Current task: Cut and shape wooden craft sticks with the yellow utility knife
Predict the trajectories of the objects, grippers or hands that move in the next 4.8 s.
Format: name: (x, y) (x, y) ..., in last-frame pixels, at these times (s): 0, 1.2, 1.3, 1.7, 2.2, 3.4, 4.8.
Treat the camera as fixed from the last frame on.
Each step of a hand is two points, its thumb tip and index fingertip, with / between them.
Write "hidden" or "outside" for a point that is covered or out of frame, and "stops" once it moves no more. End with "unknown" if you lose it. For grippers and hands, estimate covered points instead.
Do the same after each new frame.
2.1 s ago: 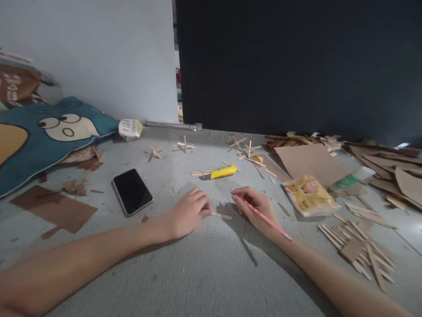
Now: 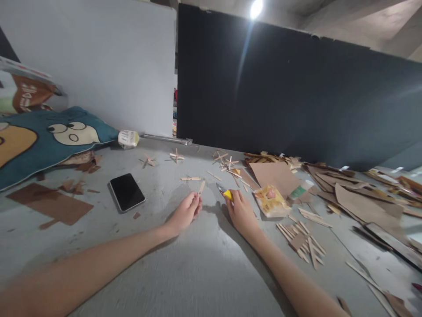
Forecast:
yellow utility knife: (228, 194) (233, 192) (234, 196) (232, 213) (229, 230) (228, 230) (226, 232)
wooden craft stick: (200, 190) (197, 195) (196, 196) (197, 200) (203, 202) stops
left hand: (202, 194)/(201, 205) (202, 194)/(195, 198) (199, 192)/(192, 196) (201, 193)/(198, 199) (210, 208)/(206, 201) (209, 212)/(207, 205) (208, 219)/(208, 208)
right hand: (227, 199)/(225, 196) (233, 202)/(227, 199) (234, 203)/(226, 200) (223, 209)/(227, 204) (218, 219)/(213, 209) (217, 218)/(210, 212) (212, 218)/(207, 215)

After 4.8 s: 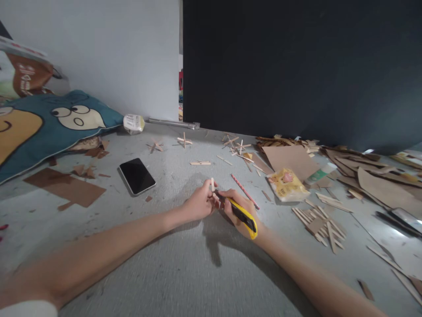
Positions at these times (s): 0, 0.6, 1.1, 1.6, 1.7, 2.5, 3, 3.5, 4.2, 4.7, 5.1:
yellow utility knife: (240, 214) (239, 216) (239, 215) (245, 217) (246, 217) (238, 193) (236, 194) (236, 203) (230, 212) (219, 208) (221, 199)
wooden craft stick: (213, 188) (213, 187) (215, 185) (218, 187) (218, 190) (214, 198) (214, 198) (206, 190) (209, 188) stops
left hand: (218, 202)/(218, 191) (217, 204)/(218, 191) (219, 202)/(219, 190) (221, 201)/(223, 189) (219, 201)/(223, 188) (191, 177)/(193, 172) (193, 168)/(194, 166) (200, 164)/(201, 163) (214, 193)/(215, 180) (212, 190)/(211, 184) (212, 188)/(214, 178)
right hand: (225, 200)/(219, 198) (225, 201)/(220, 198) (224, 199)/(219, 198) (229, 201)/(222, 197) (230, 200)/(223, 196) (220, 194)/(226, 199) (218, 192)/(221, 199) (217, 194)/(214, 195) (212, 205)/(210, 194) (212, 207)/(204, 191) (219, 200)/(212, 202)

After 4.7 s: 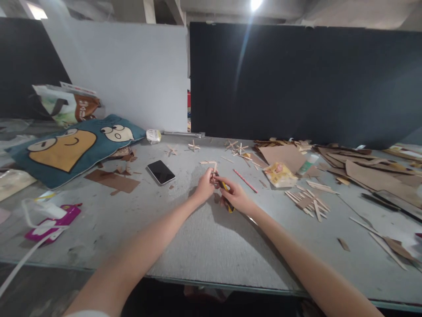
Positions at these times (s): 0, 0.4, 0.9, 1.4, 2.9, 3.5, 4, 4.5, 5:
yellow utility knife: (224, 191) (226, 185) (225, 185) (225, 185) (224, 185) (224, 186) (221, 179) (222, 166) (214, 165)
wooden craft stick: (215, 171) (215, 171) (216, 172) (216, 171) (217, 171) (219, 172) (204, 162) (208, 156) (198, 151)
left hand: (218, 180)/(218, 175) (219, 178)/(219, 171) (220, 180)/(219, 177) (220, 180)/(219, 177) (218, 189)/(223, 175) (214, 190)/(224, 175) (213, 173)/(211, 165) (218, 161)/(212, 156) (207, 157)/(202, 153)
right hand: (219, 189)/(213, 179) (224, 185)/(219, 189) (224, 187)/(224, 193) (223, 187)/(224, 192) (223, 187)/(224, 193) (222, 187)/(224, 195) (227, 176)/(222, 173) (229, 178)/(210, 178) (212, 209)/(199, 196)

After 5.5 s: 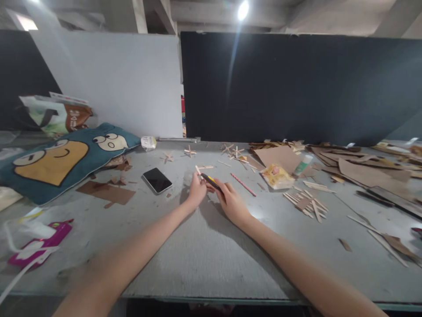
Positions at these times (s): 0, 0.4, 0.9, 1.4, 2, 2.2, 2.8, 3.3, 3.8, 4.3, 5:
yellow utility knife: (212, 182) (215, 192) stops
left hand: (208, 180)/(203, 174) (208, 187)/(204, 174) (211, 190)/(207, 181) (212, 188)/(208, 179) (211, 186)/(209, 178) (213, 187)/(210, 178) (212, 190)/(209, 179) (210, 185)/(209, 178) stops
right hand: (218, 192)/(211, 181) (214, 198)/(211, 185) (214, 199)/(209, 188) (216, 197)/(209, 186) (214, 197)/(209, 186) (216, 197)/(211, 186) (215, 199)/(210, 187) (214, 200)/(210, 186) (216, 197)/(212, 185) stops

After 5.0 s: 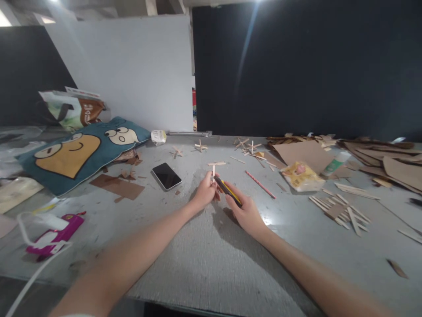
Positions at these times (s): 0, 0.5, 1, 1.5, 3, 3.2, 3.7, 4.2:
yellow utility knife: (229, 191) (228, 191) (227, 192) (239, 179) (229, 186) (230, 186) (230, 187) (235, 181)
wooden craft stick: (214, 173) (212, 173) (210, 174) (219, 166) hidden (215, 171) (215, 170) (218, 167)
left hand: (221, 182)/(219, 178) (215, 174)/(217, 178) (213, 169)/(215, 179) (229, 173)/(226, 166) unknown
right hand: (227, 196)/(223, 184) (226, 196)/(221, 184) (226, 196)/(219, 183) (237, 182)/(230, 172) (230, 191)/(224, 179) (230, 191)/(223, 179) (230, 191)/(225, 181) (234, 185)/(230, 177)

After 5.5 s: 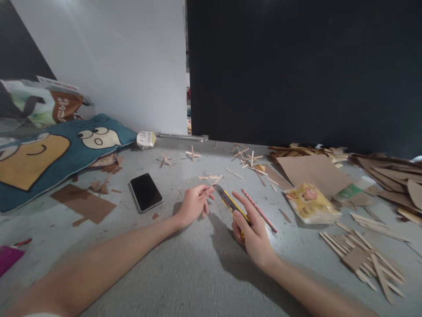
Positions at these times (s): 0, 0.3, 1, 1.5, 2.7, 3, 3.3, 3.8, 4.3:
yellow utility knife: (231, 205) (231, 207) (232, 205) (230, 205) (230, 208) (236, 206) (234, 207) (234, 196) (235, 196)
left hand: (215, 187)/(214, 196) (215, 187)/(215, 200) (214, 185)/(212, 197) (214, 186)/(212, 199) (210, 188)/(212, 187) (212, 190)/(213, 189) (212, 192)/(215, 188) (213, 185)/(213, 184) (212, 182)/(211, 187)
right hand: (235, 209)/(231, 194) (231, 212)/(223, 198) (237, 206)/(228, 195) (234, 208)/(227, 196) (234, 211)/(223, 199) (242, 203)/(227, 196) (241, 206)/(227, 200) (243, 201)/(239, 192) (247, 197)/(244, 196)

